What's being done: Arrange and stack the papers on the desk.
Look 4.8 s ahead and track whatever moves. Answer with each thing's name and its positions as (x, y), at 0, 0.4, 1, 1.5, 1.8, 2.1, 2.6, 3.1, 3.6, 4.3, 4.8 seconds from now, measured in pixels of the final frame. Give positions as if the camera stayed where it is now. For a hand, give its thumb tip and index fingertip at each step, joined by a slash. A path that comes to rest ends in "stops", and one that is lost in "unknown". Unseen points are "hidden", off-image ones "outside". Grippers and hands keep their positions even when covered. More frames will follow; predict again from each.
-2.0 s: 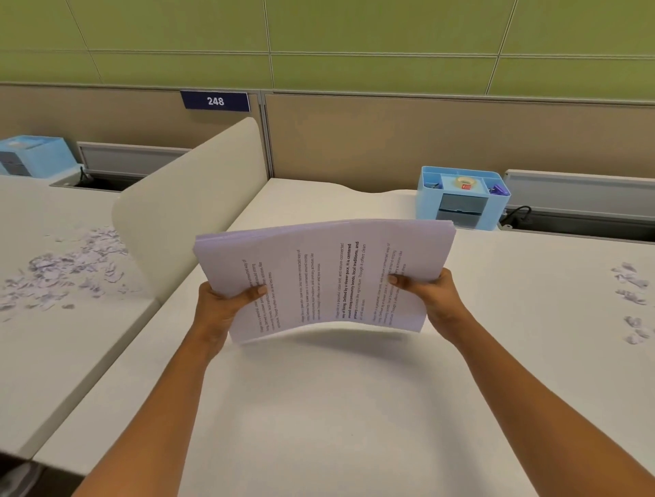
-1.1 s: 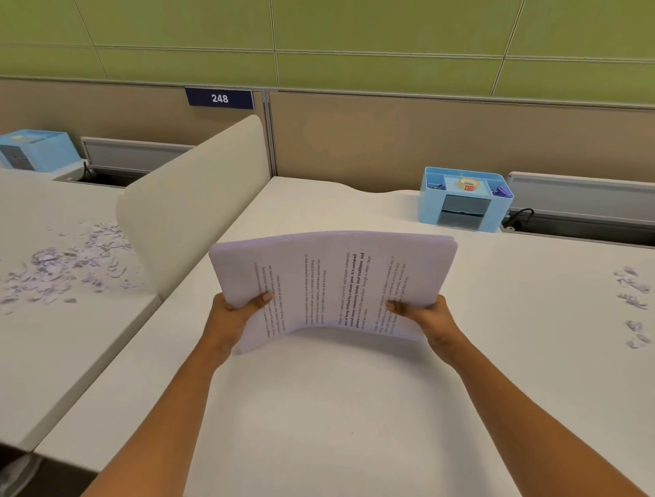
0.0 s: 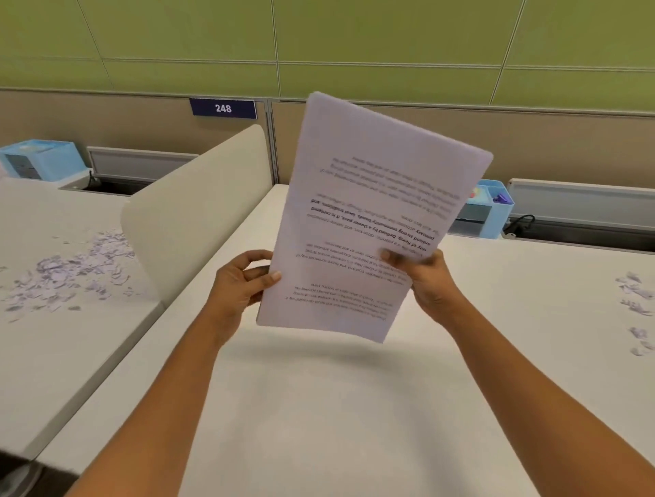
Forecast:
stack of printed papers: (363, 223) (333, 227) (337, 236) (338, 245) (335, 250) (337, 243) (312, 242) (316, 242) (331, 282) (337, 270) (337, 271)
left hand: (285, 273)/(276, 258) (304, 257)/(297, 244) (315, 267)/(301, 256) (313, 260)/(306, 251) (314, 271)/(302, 258) (312, 271)/(302, 257) (303, 275)/(295, 267) (295, 273)/(282, 253) (270, 297)/(266, 269) (282, 293)/(275, 277) (279, 299)/(270, 283)
right hand: (378, 254)/(381, 235) (358, 247)/(361, 233) (356, 267)/(363, 252) (354, 266)/(363, 250) (354, 270)/(363, 255) (354, 272)/(361, 254) (374, 307)/(375, 297) (371, 296)/(368, 275) (394, 280)/(395, 259) (384, 292)/(394, 273) (382, 304)/(392, 287)

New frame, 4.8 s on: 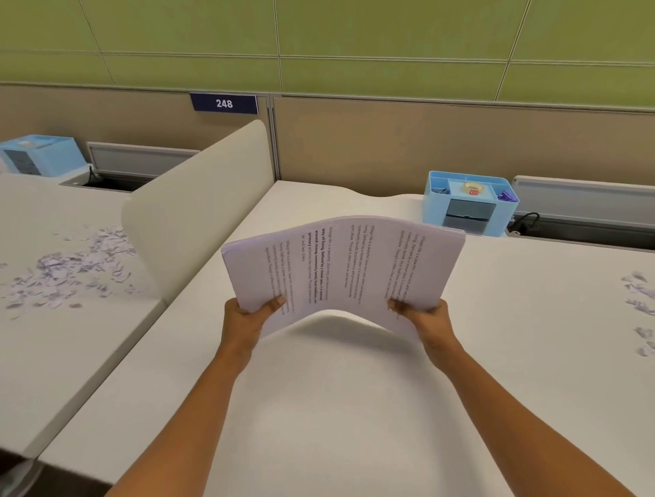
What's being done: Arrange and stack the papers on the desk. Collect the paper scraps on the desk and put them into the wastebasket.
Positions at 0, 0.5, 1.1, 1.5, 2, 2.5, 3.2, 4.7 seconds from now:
stack of printed papers: (341, 270) (330, 281) (277, 265) (269, 238) (265, 235) (260, 234) (257, 231) hidden
left hand: (282, 298)/(273, 282) (272, 297)/(266, 290) (268, 294)/(260, 290) (250, 272)/(237, 266) (257, 255)/(241, 242) (260, 255)/(244, 243) (266, 254)/(253, 250) (633, 373)/(608, 343)
right hand: (386, 303)/(396, 286) (391, 299)/(394, 290) (308, 294)/(317, 276) (303, 267)/(313, 248) (300, 253)/(297, 241) (291, 240)/(296, 244) (304, 257)/(306, 248) outside

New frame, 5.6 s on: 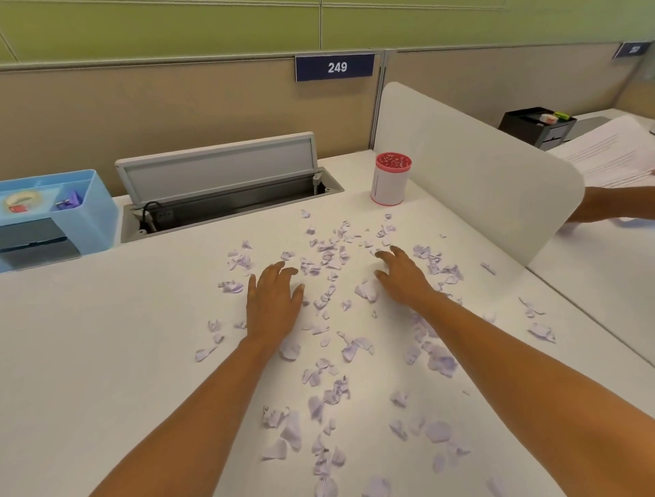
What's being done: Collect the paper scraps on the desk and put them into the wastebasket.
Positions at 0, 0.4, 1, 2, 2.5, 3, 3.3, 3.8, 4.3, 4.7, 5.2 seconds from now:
small paper scraps: hidden hidden (374, 254) (376, 163) hidden hidden hidden hidden hidden hidden hidden
small paper scraps: hidden hidden hidden (383, 240) (385, 237) (388, 235) (389, 233) (396, 153) (394, 144) hidden hidden
left hand: (298, 279)/(294, 263) (290, 279)/(281, 265) (286, 285)/(276, 272) (281, 285)/(274, 274) (281, 285)/(275, 273) (282, 284)/(276, 272) (281, 284)/(275, 273) (280, 286)/(274, 274) (280, 286)/(275, 274) (284, 283)/(276, 272) (338, 242)/(314, 226)
right hand: (377, 268)/(377, 250) (381, 261)/(364, 242) (381, 247)/(371, 248) (386, 162)/(374, 163) (371, 233)/(370, 222) (392, 234)/(383, 235) (389, 228)/(384, 225) (399, 149)/(396, 146) (396, 141)/(393, 141) (382, 226)/(370, 222) (387, 221)/(378, 219)

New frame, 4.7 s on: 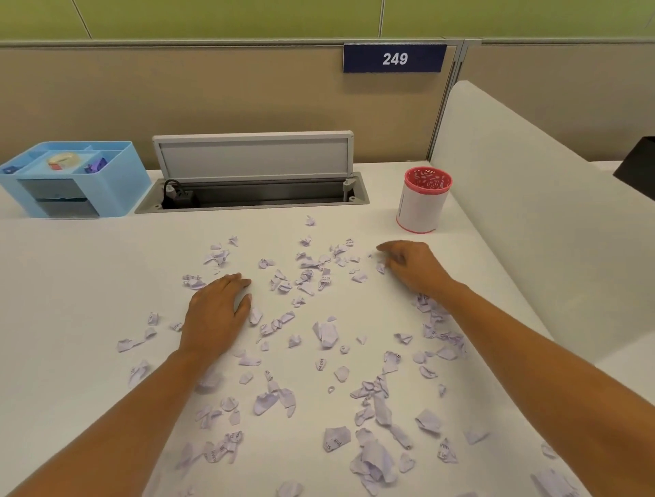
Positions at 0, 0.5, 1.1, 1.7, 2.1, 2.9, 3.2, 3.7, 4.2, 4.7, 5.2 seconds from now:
small paper scraps: (308, 262) (315, 265) (323, 269) (387, 196) (434, 182) hidden hidden hidden hidden hidden hidden
small paper scraps: hidden hidden (344, 259) (344, 259) (344, 260) (345, 264) (346, 265) (339, 263) (413, 176) (426, 170) hidden
left hand: (245, 293)/(245, 279) (322, 263)/(307, 237) (315, 270)/(322, 261) (386, 196)/(385, 191) (431, 176)/(434, 172) (357, 250)/(356, 241) (349, 270)/(355, 256) (335, 256)/(341, 254) (409, 175)/(412, 169) (423, 167)/(428, 163) (384, 260)/(388, 246)
right hand: (389, 256)/(378, 247) (398, 251)/(392, 245) (398, 251)/(391, 246) (398, 250)/(391, 246) (398, 250)/(390, 245) (396, 251)/(396, 234) stops

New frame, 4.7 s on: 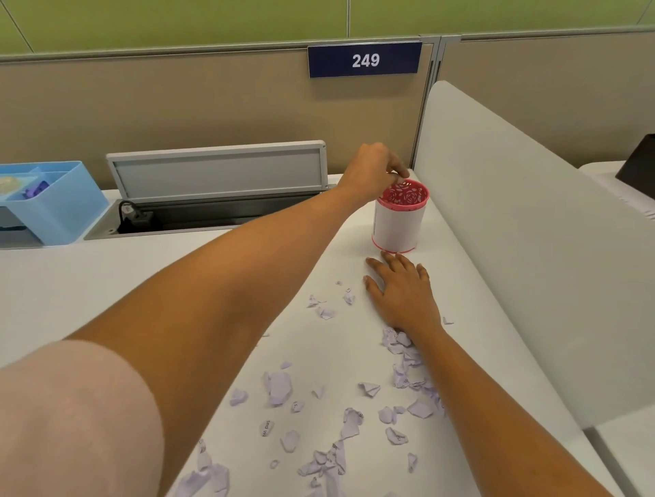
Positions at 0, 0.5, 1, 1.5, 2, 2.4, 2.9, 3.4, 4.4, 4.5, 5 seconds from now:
small paper scraps: (349, 297) (349, 297) (349, 297) (353, 319) (328, 330) (339, 269) (403, 176) hidden hidden hidden hidden
left hand: (395, 179)/(401, 174) (353, 288)/(360, 269) (346, 314)/(340, 273) (343, 322)/(362, 298) (321, 335)/(326, 331) (336, 260)/(342, 256) (393, 168)/(402, 165) (362, 214)/(370, 211) (317, 301)/(322, 276) stops
right hand: (368, 274)/(369, 254) (367, 275)/(370, 254) (367, 276)/(370, 255) (368, 275)/(370, 254) (372, 273)/(371, 255) (376, 271)/(371, 254) (376, 272)/(371, 255) (381, 268)/(370, 258) (399, 342)/(384, 333) (409, 352)/(393, 344) (398, 255)/(402, 244)

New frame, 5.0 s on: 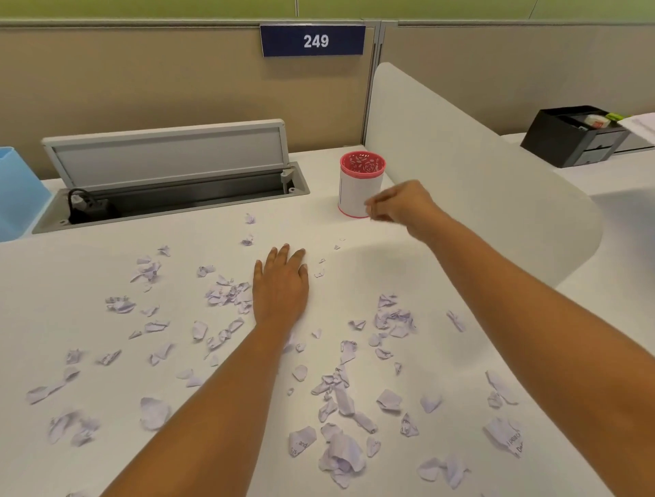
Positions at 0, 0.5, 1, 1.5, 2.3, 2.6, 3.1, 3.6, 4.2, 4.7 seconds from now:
small paper scraps: (368, 209) (370, 163) hidden hidden hidden hidden hidden hidden hidden hidden
small paper scraps: hidden hidden hidden hidden (391, 311) (393, 271) (364, 163) (369, 150) hidden hidden
left hand: (298, 261)/(297, 242) (299, 261)/(297, 241) (295, 261)/(292, 245) (293, 261)/(291, 247) (293, 260)/(291, 247) (295, 261)/(291, 247) (295, 260)/(291, 244) (296, 261)/(292, 245) (303, 273)/(294, 253) (305, 279)/(295, 259)
right hand: (367, 215)/(369, 207) (372, 142)/(370, 139) (329, 248)/(332, 236) (355, 295)/(340, 285) (400, 306)/(385, 299) (393, 273)/(389, 266) (356, 164)/(367, 162) (376, 143)/(368, 140) (368, 299)/(360, 299) (381, 338)/(363, 326)

